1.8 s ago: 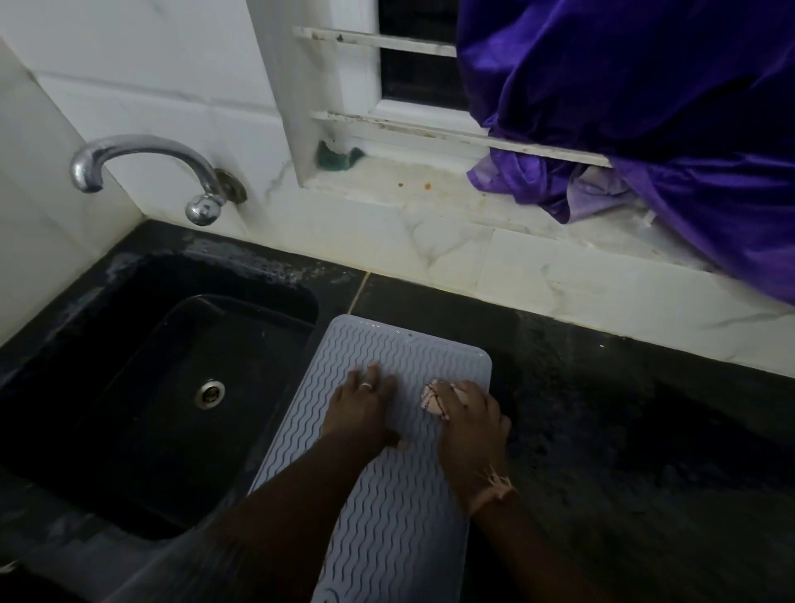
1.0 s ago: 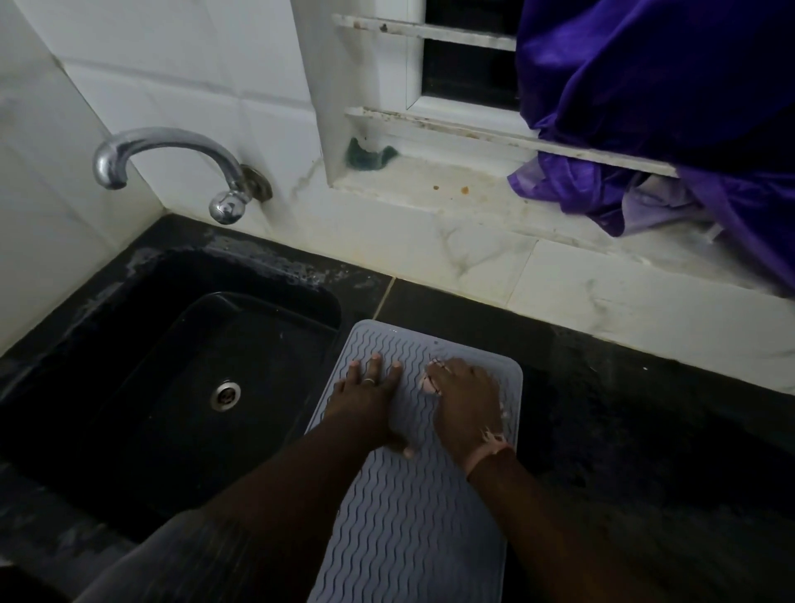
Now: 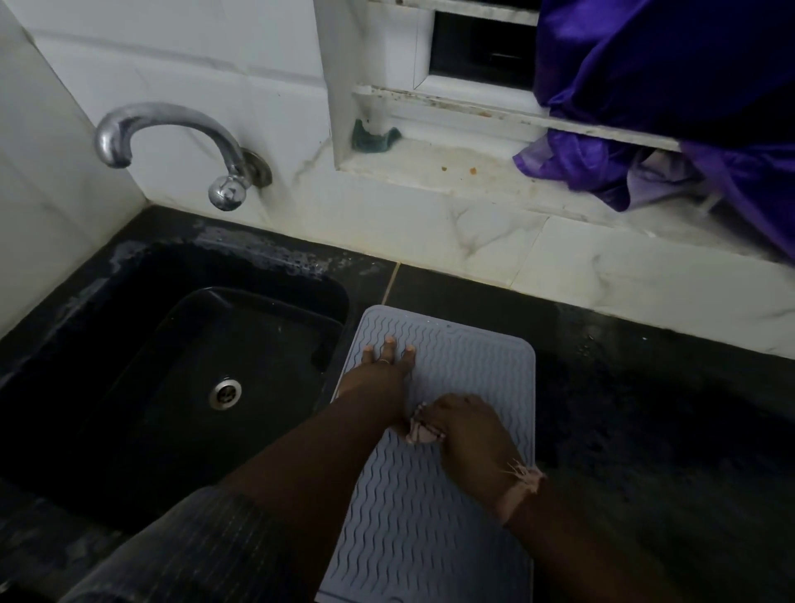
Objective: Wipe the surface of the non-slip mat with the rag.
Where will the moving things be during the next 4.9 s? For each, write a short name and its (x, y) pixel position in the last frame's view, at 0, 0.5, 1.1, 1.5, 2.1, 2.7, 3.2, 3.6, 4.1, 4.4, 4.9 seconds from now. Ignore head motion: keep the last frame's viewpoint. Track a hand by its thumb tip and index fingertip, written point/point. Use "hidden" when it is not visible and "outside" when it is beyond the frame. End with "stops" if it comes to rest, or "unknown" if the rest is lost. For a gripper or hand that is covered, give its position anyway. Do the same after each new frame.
pink checked rag: (422, 429) (413, 368) (402, 447) (424, 363) (414, 450) (470, 355) (472, 508) (514, 400) (497, 527) outside (505, 477)
left hand: (407, 432)/(410, 342) (386, 445)/(376, 359) (382, 437)/(371, 387) (378, 447)/(367, 396) (377, 448)/(368, 401) (434, 425)/(434, 382) (448, 429)/(444, 385) (474, 460)/(487, 408) (478, 465)/(486, 412) (475, 457)/(484, 412) (475, 458)/(483, 410)
right hand: (443, 438)/(414, 422) (428, 381)/(413, 348) (414, 463)/(391, 433) (441, 371)/(420, 353) (430, 452)/(405, 432) (484, 373)/(470, 342) (491, 526)/(464, 504) (527, 421)/(513, 407) (519, 559)/(505, 533) outside (518, 503)/(513, 486)

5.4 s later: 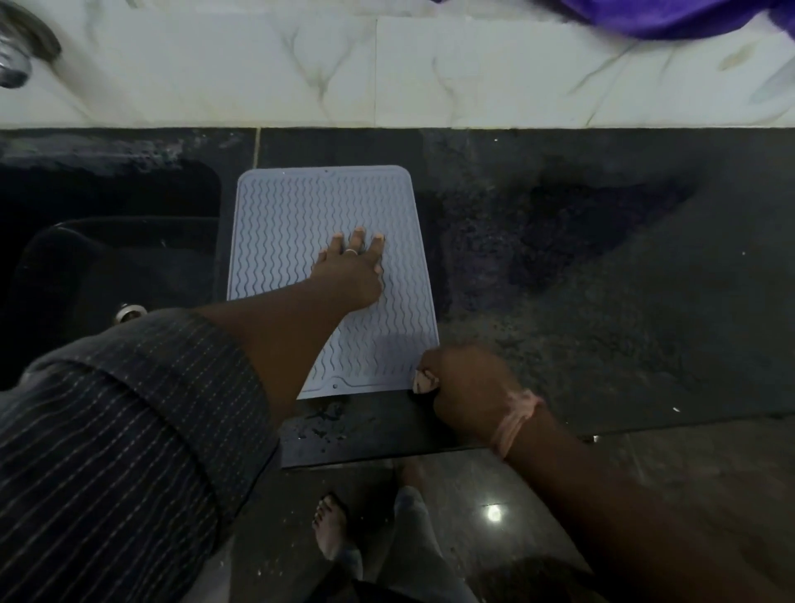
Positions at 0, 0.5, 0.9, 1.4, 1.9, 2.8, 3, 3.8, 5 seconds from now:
pink checked rag: (425, 382) (392, 290) (403, 379) (369, 299) (373, 350) (337, 291) (333, 325) (314, 389) (272, 298)
left hand: (377, 265)/(375, 233) (354, 381)/(330, 296) (353, 384)/(328, 294) (313, 382)/(279, 330) (315, 384)/(281, 331) (288, 386)/(258, 343) (283, 384)/(245, 352) (279, 382)/(225, 361) (269, 386)/(222, 362)
right hand: (437, 387)/(427, 373) (407, 303)/(392, 291) (422, 392)/(406, 375) (387, 307)/(371, 298) (391, 356)/(369, 356) (352, 296)/(331, 290) (353, 328)/(332, 317) (331, 389)/(309, 381) (286, 303)/(272, 295)

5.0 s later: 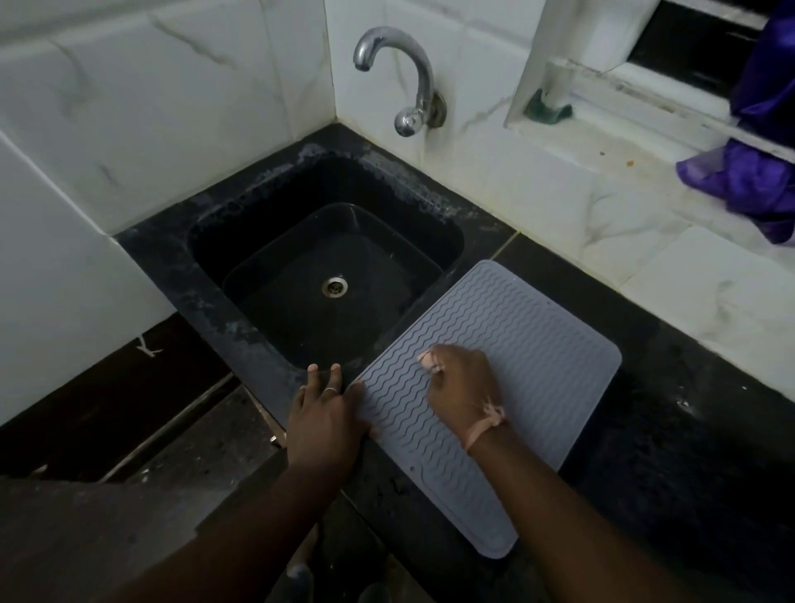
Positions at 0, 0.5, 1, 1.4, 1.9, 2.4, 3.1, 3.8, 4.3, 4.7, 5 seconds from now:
pink checked rag: (430, 361) (418, 363) (440, 358) (507, 295) (500, 295) (493, 388) (507, 392) (542, 350) (511, 293) (477, 259) (496, 271)
left hand: (378, 422)/(365, 375) (387, 386)/(391, 356) (403, 401)/(421, 330) (424, 390)/(424, 327) (448, 377)/(442, 311) (483, 417)/(469, 333) (465, 425)/(471, 337) (457, 426)/(469, 341) (492, 310)/(480, 278) (491, 310)/(480, 269) (491, 319)/(477, 267)
right hand: (436, 373)/(432, 358) (429, 377)/(414, 358) (451, 368)/(430, 352) (522, 305)/(507, 287) (517, 302)/(499, 282) (498, 413)/(481, 393) (522, 398)/(501, 385) (559, 367)/(539, 339) (520, 308)/(514, 284) (479, 267)/(473, 260) (507, 279)/(497, 265)

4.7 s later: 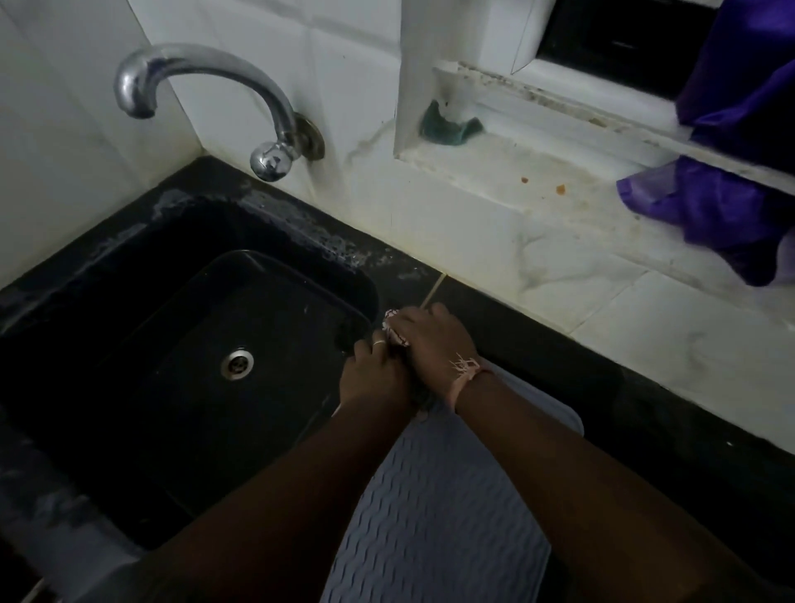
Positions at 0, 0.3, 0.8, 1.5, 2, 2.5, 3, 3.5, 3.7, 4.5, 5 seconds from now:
pink checked rag: (394, 327) (420, 341) (478, 376) (448, 335) (399, 334) (457, 363) (516, 361) (462, 364) (478, 387) (554, 378) (511, 408)
left hand: (418, 397)/(400, 339) (421, 409)/(397, 336) (419, 415)/(393, 335) (419, 345)/(445, 350) (433, 393)/(419, 350) (430, 404)/(407, 338) (438, 411)/(408, 332) (473, 422)/(444, 334) (477, 430)/(443, 333) (485, 429)/(461, 339) (511, 461)/(486, 358)
right hand: (397, 339)/(390, 327) (433, 351)/(420, 331) (491, 383)/(488, 366) (426, 357)/(444, 311) (405, 333)/(403, 331) (467, 380)/(459, 357) (524, 382)/(513, 366) (467, 392)/(464, 363) (481, 407)/(480, 389) (564, 405)/(545, 382) (514, 420)/(509, 396)

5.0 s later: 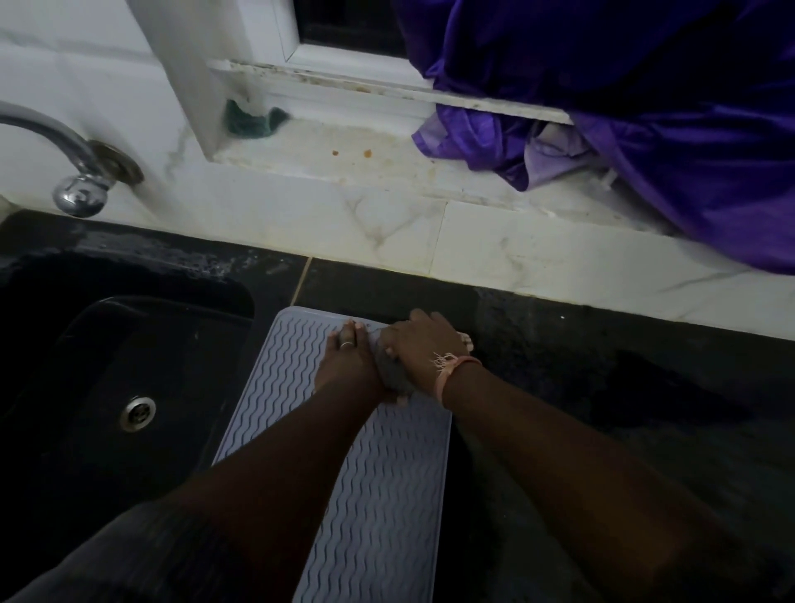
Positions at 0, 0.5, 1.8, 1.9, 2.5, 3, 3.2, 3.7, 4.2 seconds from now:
pink checked rag: (390, 349) (451, 343) (399, 356) (416, 357) (479, 338) (440, 358) (439, 375) (433, 441) (422, 429)
left hand: (405, 393)/(363, 317) (401, 396)/(351, 318) (397, 382)/(375, 323) (396, 386)/(362, 321) (396, 383)/(359, 320) (425, 468)/(417, 372) (426, 470)/(418, 370) (426, 466)/(416, 371) (417, 530)/(411, 458)
right hand: (394, 358)/(387, 340) (459, 344)/(454, 340) (401, 361)/(391, 334) (432, 363)/(408, 328) (484, 343)/(488, 346) (442, 376)/(447, 354) (441, 393)/(448, 368) (425, 472)/(436, 460) (438, 446)/(431, 421)

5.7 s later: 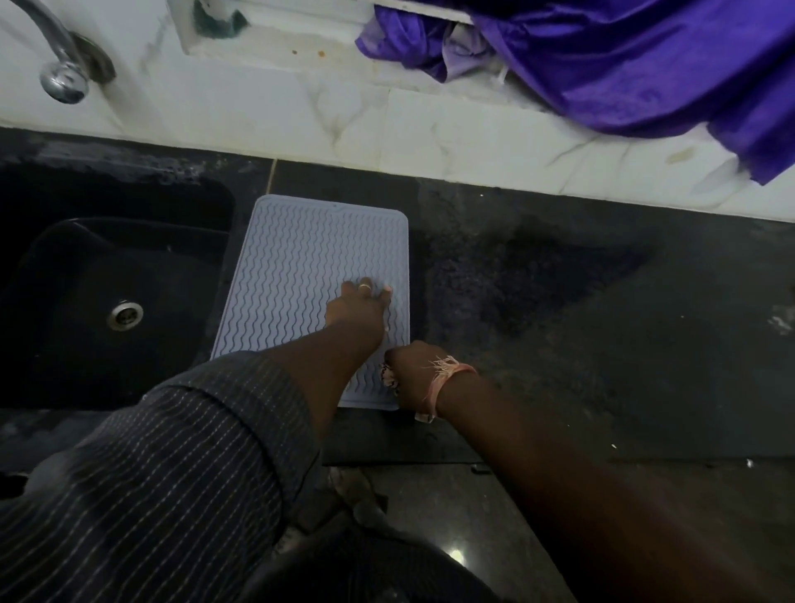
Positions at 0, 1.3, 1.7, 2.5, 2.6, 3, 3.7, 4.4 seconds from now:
pink checked rag: (390, 375) (383, 390) (276, 374) (229, 398) (244, 399) (300, 380) (317, 390) (344, 406)
left hand: (382, 328)/(383, 284) (291, 375)/(304, 357) (200, 400)/(213, 394) (205, 410)/(204, 410) (208, 403)/(205, 404) (221, 412)/(210, 397) (274, 431)/(259, 402) (313, 422)/(304, 398)
right hand: (403, 392)/(396, 369) (378, 388)/(382, 377) (270, 383)/(268, 367) (231, 408)/(217, 393) (240, 412)/(233, 396) (311, 397)/(297, 377) (326, 406)/(319, 394) (353, 422)/(340, 415)

